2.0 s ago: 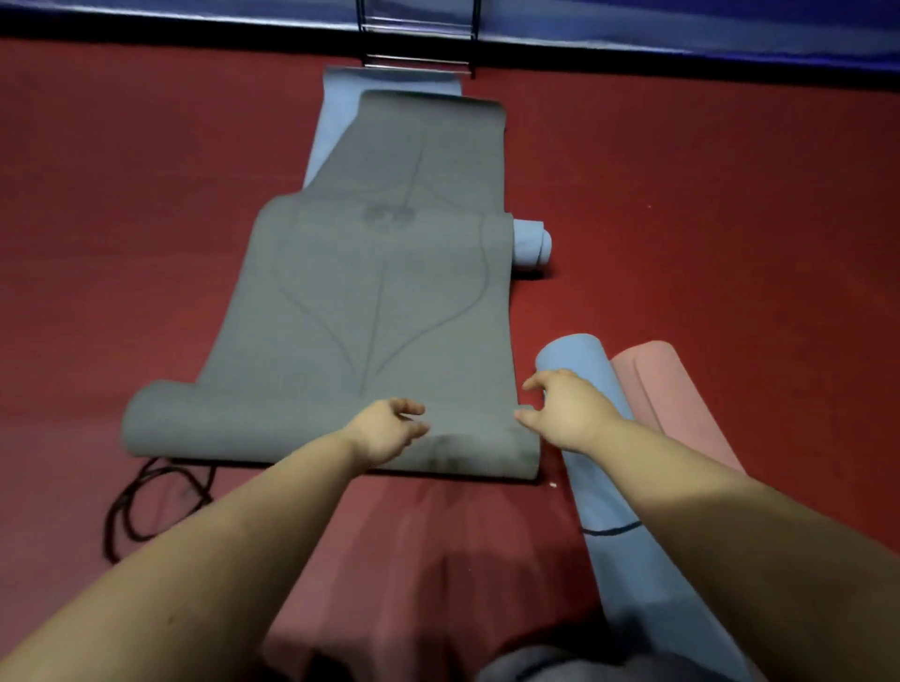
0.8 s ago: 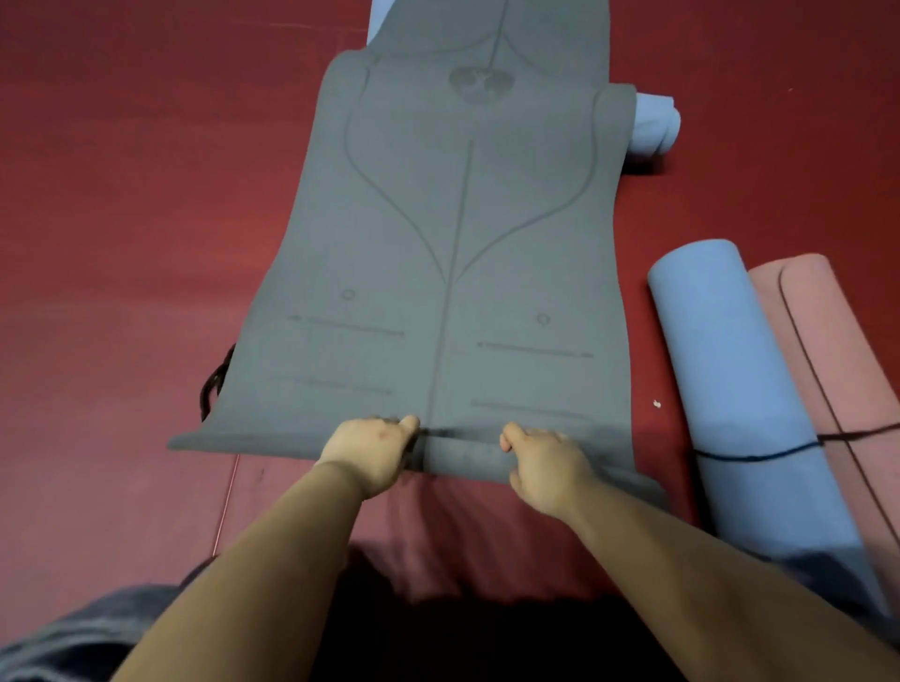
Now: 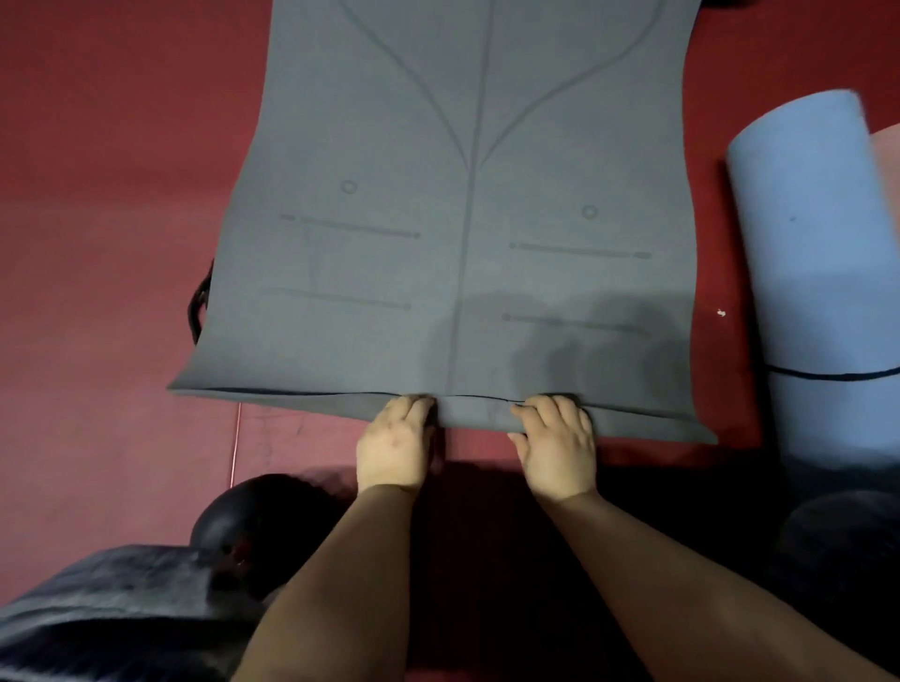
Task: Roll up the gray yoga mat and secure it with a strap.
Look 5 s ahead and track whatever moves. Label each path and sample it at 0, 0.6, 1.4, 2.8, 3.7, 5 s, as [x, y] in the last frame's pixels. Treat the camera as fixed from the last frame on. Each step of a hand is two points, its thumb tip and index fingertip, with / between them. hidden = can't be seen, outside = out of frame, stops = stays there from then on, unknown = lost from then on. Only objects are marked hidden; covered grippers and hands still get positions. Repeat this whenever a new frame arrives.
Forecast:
gray yoga mat: [464, 211] [462, 217] [462, 208] [468, 172] [471, 155] [487, 105]
left hand: [432, 454]/[430, 422] [441, 421]/[428, 423] [433, 381]/[422, 382] [445, 361]/[433, 338] [447, 331]/[440, 309] [458, 281]/[455, 251]
right hand: [511, 449]/[519, 415] [507, 423]/[518, 429] [489, 442]/[500, 412] [485, 366]/[505, 360] [497, 371]/[506, 338] [499, 308]/[511, 278]

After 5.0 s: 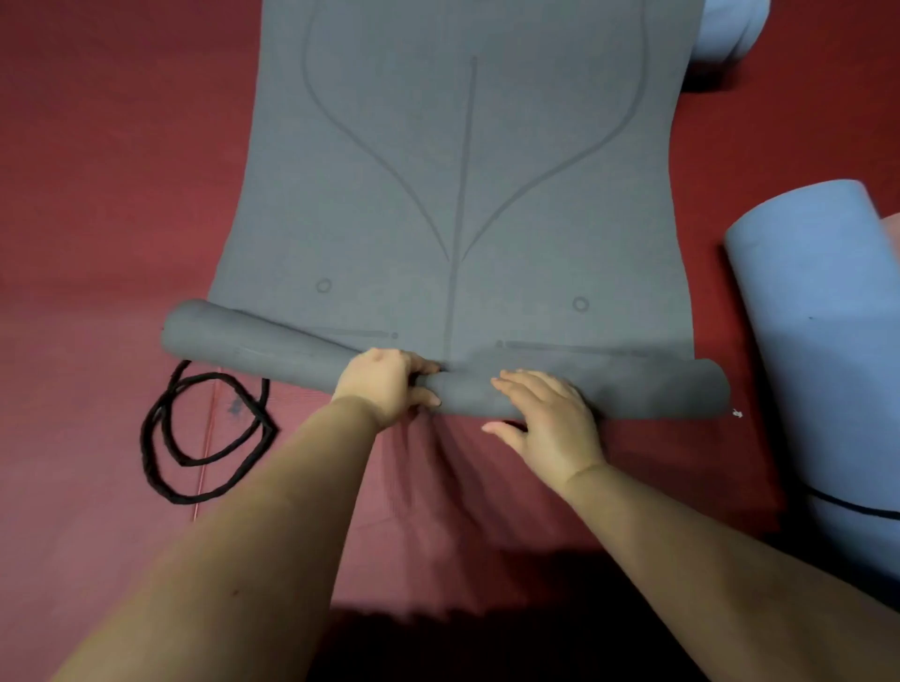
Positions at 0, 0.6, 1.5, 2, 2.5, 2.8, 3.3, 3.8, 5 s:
gray yoga mat: [461, 211] [463, 202] [467, 176] [462, 177] [478, 210] [480, 267] [472, 271] [481, 256] [481, 153]
left hand: [439, 390]/[437, 354] [445, 369]/[442, 323] [443, 340]/[440, 304] [452, 331]/[449, 287] [493, 449]/[491, 412] [515, 543]/[507, 502] [514, 513]/[495, 477] [508, 474]/[485, 437] [491, 327]/[476, 302]
right hand: [485, 420]/[498, 384] [491, 386]/[497, 344] [490, 341]/[500, 305] [498, 347]/[501, 305] [539, 451]/[538, 410] [569, 554]/[563, 502] [527, 484]/[541, 447] [512, 428]/[526, 395] [504, 296]/[516, 275]

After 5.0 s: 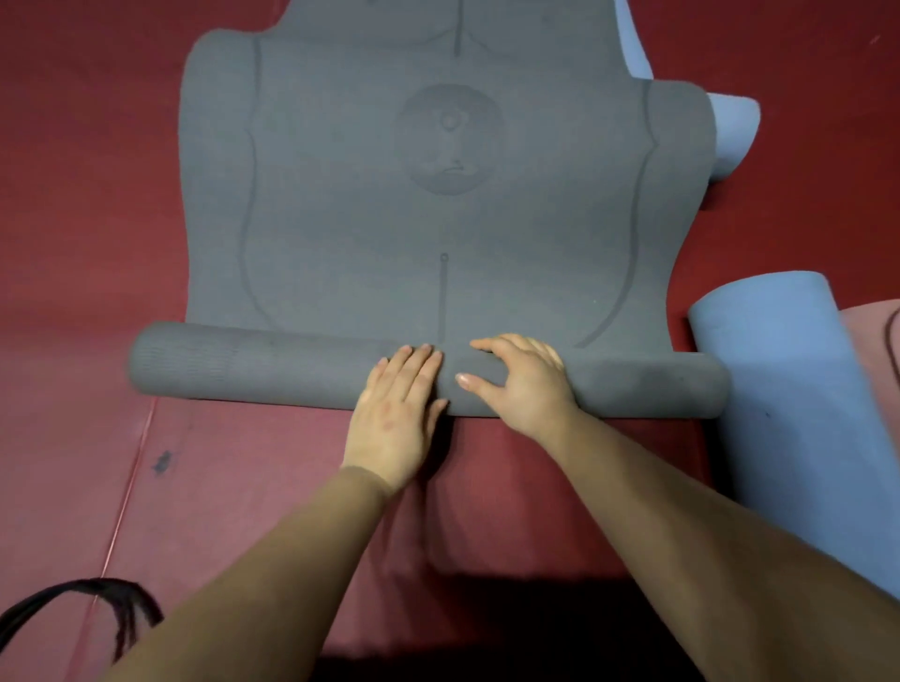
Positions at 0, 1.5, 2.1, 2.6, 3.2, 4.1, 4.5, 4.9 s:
gray yoga mat: [439, 218] [434, 255] [407, 405] [413, 372] [414, 321] [417, 253] [414, 282] [402, 369]
left hand: [438, 398]/[428, 367] [465, 470]/[444, 418] outside/[438, 586] [446, 613]/[426, 554] [446, 470]/[415, 412] [451, 389]/[431, 321] [457, 466]/[428, 386] [444, 631]/[416, 518]
right hand: [454, 367]/[471, 342] [474, 463]/[491, 405] outside/[506, 624] [470, 604]/[485, 558] [470, 489]/[492, 441] [456, 396]/[487, 326] [465, 467]/[495, 409] [453, 629]/[487, 550]

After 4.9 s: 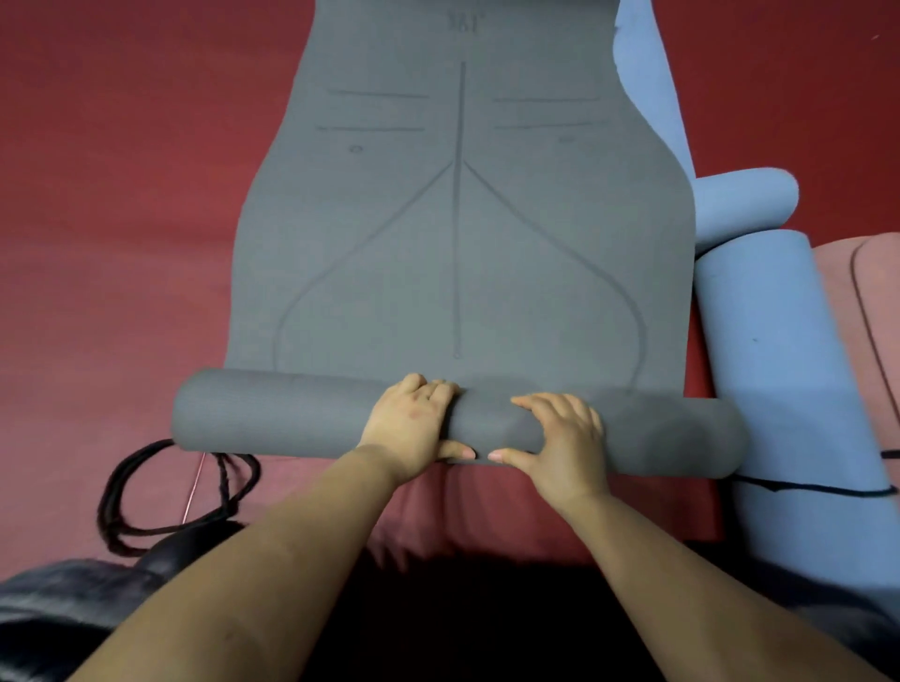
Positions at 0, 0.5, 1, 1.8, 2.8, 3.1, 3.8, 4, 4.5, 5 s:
gray yoga mat: [457, 260] [455, 254] [460, 224] [456, 206] [450, 282] [445, 318] [444, 278] [444, 264] [441, 247] [449, 216]
left hand: [482, 449]/[460, 380] [480, 365]/[444, 334] [471, 348]/[444, 316] [470, 304]/[448, 264] [485, 492]/[446, 418] [476, 527]/[437, 456] [483, 382]/[455, 340] [463, 393]/[438, 358] [468, 321]/[442, 291] [460, 268]/[436, 248]
right hand: [486, 456]/[514, 404] [482, 354]/[501, 334] [489, 326]/[503, 295] [480, 306]/[513, 246] [486, 465]/[520, 406] [471, 508]/[507, 453] [478, 418]/[504, 375] [475, 375]/[497, 329] [480, 341]/[509, 309] [477, 300]/[505, 278]

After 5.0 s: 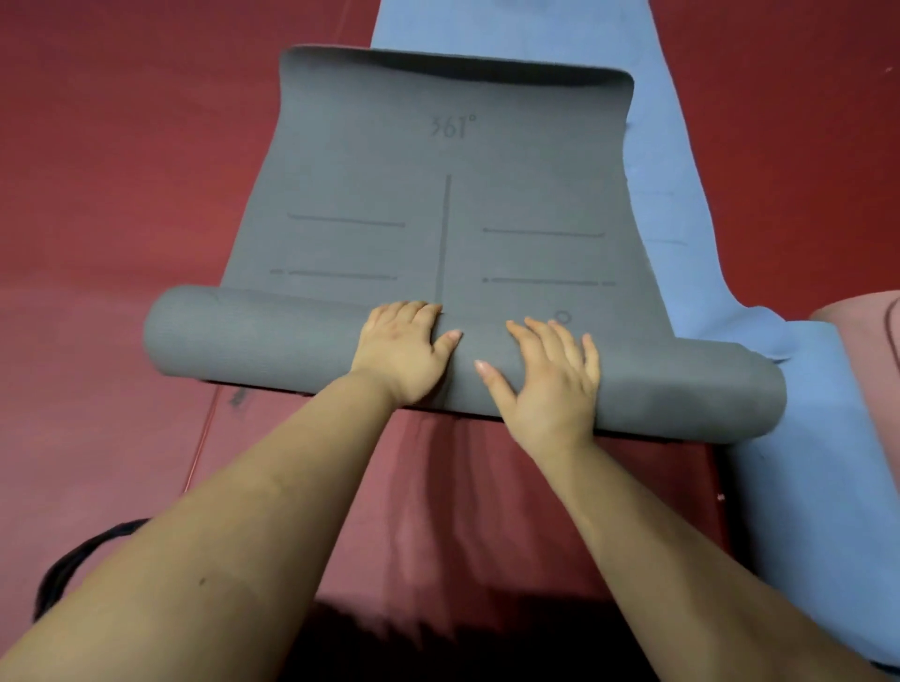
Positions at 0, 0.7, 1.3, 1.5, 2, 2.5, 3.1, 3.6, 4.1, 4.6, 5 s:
gray yoga mat: [450, 267] [455, 234] [449, 268] [435, 345] [418, 387] [414, 358] [423, 313] [425, 285] [436, 260] [443, 237] [442, 262]
left hand: [461, 324]/[435, 297] [473, 266]/[445, 270] [458, 398]/[449, 302] [462, 497]/[450, 389] [465, 543]/[449, 427] [443, 456]/[420, 417] [436, 346]/[413, 340] [434, 316]/[407, 275] [441, 281]/[416, 253] [457, 280]/[435, 197] [450, 319]/[434, 232]
right hand: [479, 362]/[511, 334] [462, 331]/[500, 269] [472, 387]/[495, 310] [477, 487]/[499, 402] [489, 537]/[513, 473] [462, 460]/[483, 421] [451, 389]/[477, 347] [454, 326]/[475, 285] [460, 288]/[481, 239] [460, 294]/[485, 204] [476, 327]/[491, 250]

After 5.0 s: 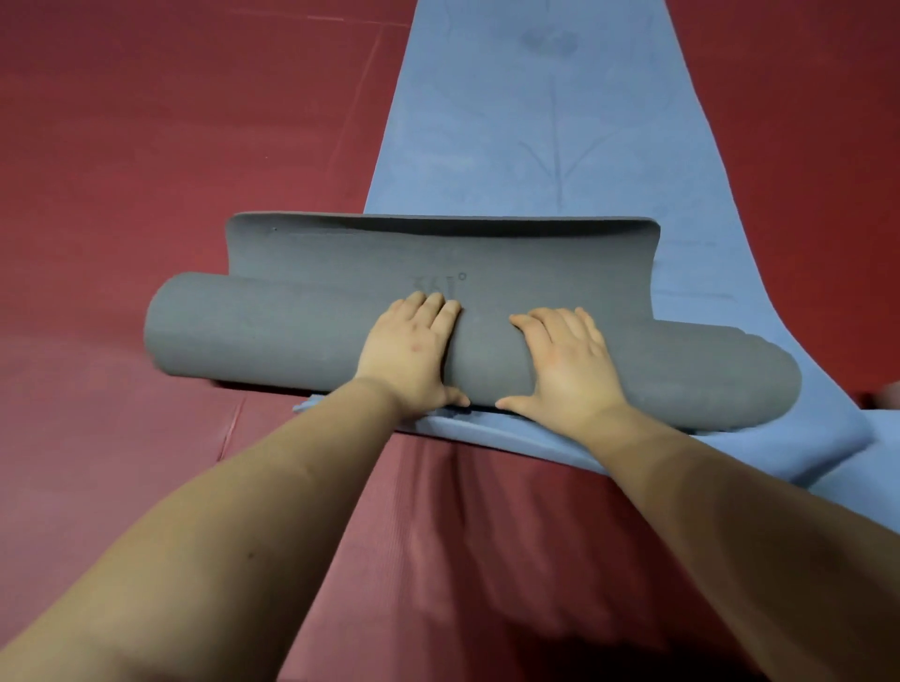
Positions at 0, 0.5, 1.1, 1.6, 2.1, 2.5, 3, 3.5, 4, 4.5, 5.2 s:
gray yoga mat: [464, 330] [450, 489] [434, 529] [432, 447] [431, 391] [432, 346] [427, 314] [433, 313] [424, 483] [413, 626] [414, 562]
left hand: [473, 395]/[456, 297] [451, 620]/[409, 476] [441, 599]/[402, 510] [434, 453]/[397, 391] [435, 393]/[403, 342] [432, 347]/[397, 311] [439, 318]/[404, 247] [430, 359]/[411, 262] [421, 546]/[398, 410] outside/[385, 510] [398, 566]/[424, 547]
right hand: [501, 403]/[519, 318] [509, 600]/[525, 477] [481, 533]/[487, 480] [450, 424]/[475, 375] [437, 379]/[463, 329] [458, 316]/[475, 278] [456, 320]/[473, 251] [486, 360]/[479, 257] [486, 547]/[471, 411] outside/[483, 577] [448, 610]/[489, 476]

